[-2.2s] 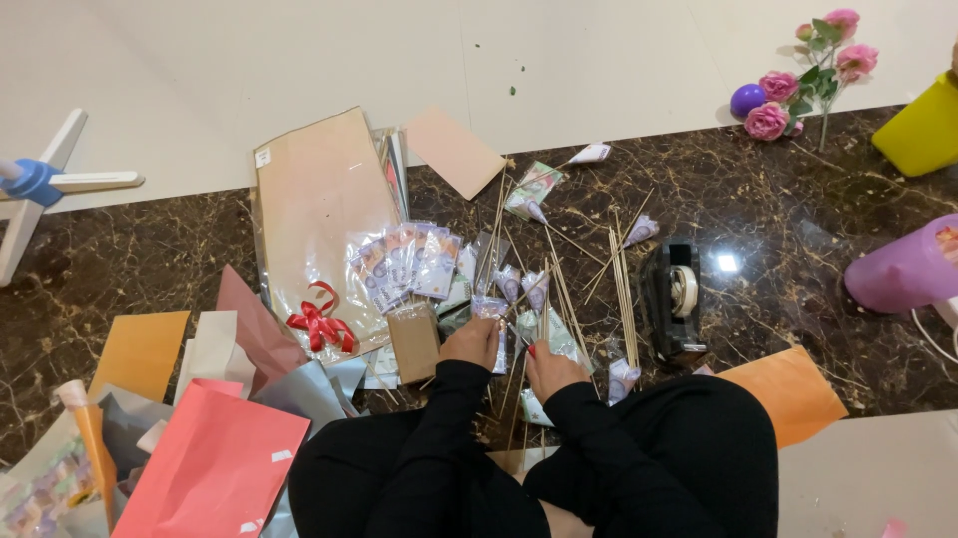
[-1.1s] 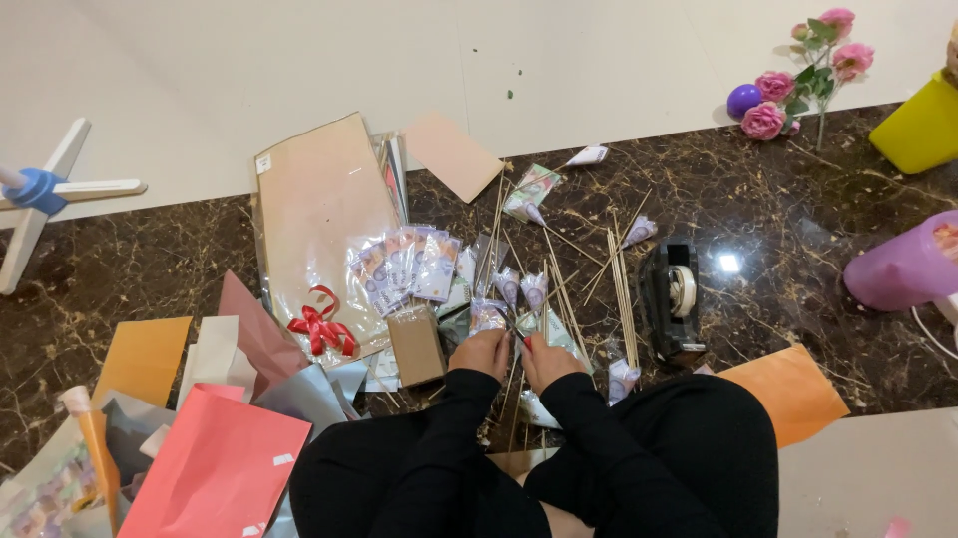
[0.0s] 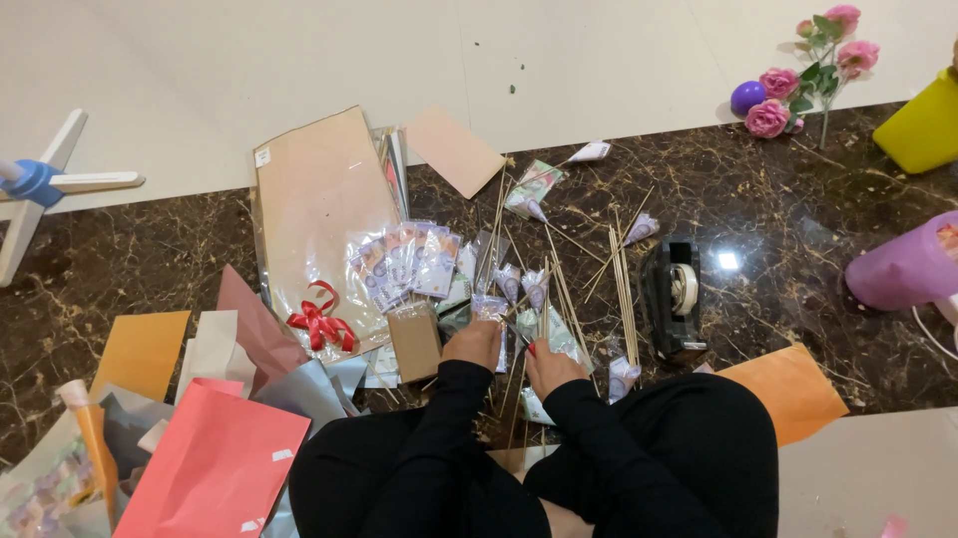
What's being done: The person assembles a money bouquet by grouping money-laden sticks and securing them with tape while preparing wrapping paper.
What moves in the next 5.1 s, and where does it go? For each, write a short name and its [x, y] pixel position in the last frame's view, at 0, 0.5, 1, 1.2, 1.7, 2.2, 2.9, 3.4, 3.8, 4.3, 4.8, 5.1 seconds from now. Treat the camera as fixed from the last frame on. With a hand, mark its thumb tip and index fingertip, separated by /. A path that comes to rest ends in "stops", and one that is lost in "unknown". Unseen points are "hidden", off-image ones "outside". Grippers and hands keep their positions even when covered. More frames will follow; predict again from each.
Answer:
red utility knife: [530, 345] [528, 349] [530, 346] [528, 344] [530, 344] [530, 345] [530, 350] [528, 347] [532, 338] [542, 371] [553, 380] [553, 380]
thin wooden skewer: [516, 303] hidden hidden hidden [517, 303] hidden hidden hidden hidden [503, 313] [522, 347] [525, 347]
left hand: [497, 330]/[494, 334] [506, 344]/[500, 344] [511, 347]/[505, 354] [510, 339]/[508, 347] [495, 325]/[495, 329] [492, 322]/[491, 326] [505, 339]/[501, 342] [511, 344]/[504, 346] [508, 330]/[507, 337] [483, 320]/[490, 324] [516, 355]/[513, 353] [520, 354]/[512, 353]
right hand: [525, 354]/[541, 357] [522, 356]/[538, 358] [524, 350]/[541, 356] [522, 348]/[539, 356] [523, 349]/[540, 356] [525, 354]/[542, 358] [523, 355]/[539, 360] [524, 353]/[538, 358] [525, 342]/[537, 348] [544, 380]/[557, 367] [525, 351]/[530, 347] [528, 352]/[527, 352]

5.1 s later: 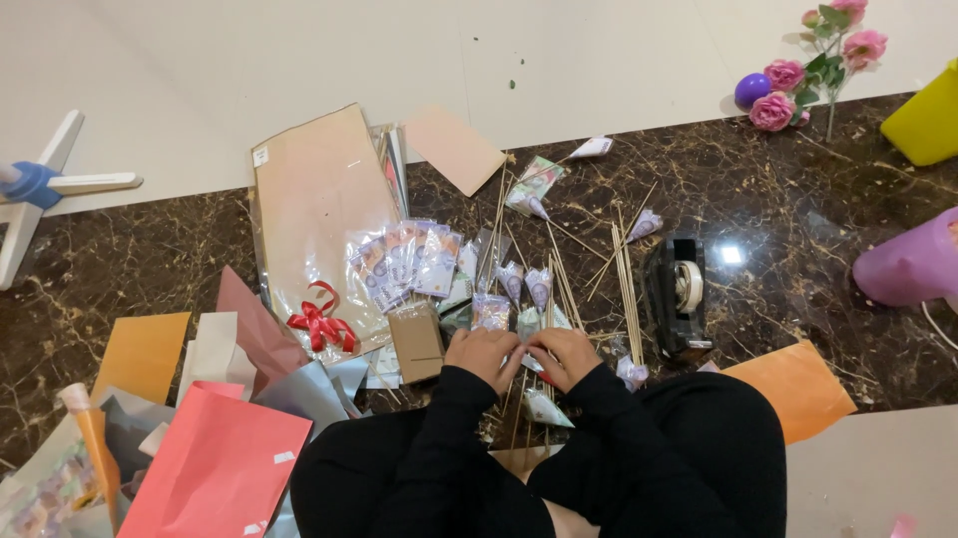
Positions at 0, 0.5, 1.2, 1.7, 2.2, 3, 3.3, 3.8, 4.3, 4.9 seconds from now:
red utility knife: [549, 375] [549, 375] [549, 375] [549, 375] [549, 375] [549, 375] [549, 375] [549, 375] [535, 365] [519, 349]
thin wooden skewer: [525, 344] [529, 349] [522, 355] [549, 323] [559, 321] [546, 313] [527, 312] [487, 321] [481, 319] [495, 309]
left hand: [520, 351]/[512, 350] [521, 354]/[517, 356] [513, 355]/[512, 362] [501, 341]/[503, 338] [486, 320]/[484, 317] [485, 320]/[477, 317] [492, 330]/[488, 318] [456, 303]/[469, 295] [466, 305]/[474, 297] [500, 326]/[504, 321]
right hand: [528, 349]/[527, 349] [534, 350]/[526, 354] [531, 356]/[525, 355] [546, 328]/[541, 319] [594, 299]/[595, 291] [601, 295]/[605, 295] [586, 304]/[590, 304] [529, 346]/[536, 337] [553, 373]/[552, 360] [528, 337]/[530, 320]

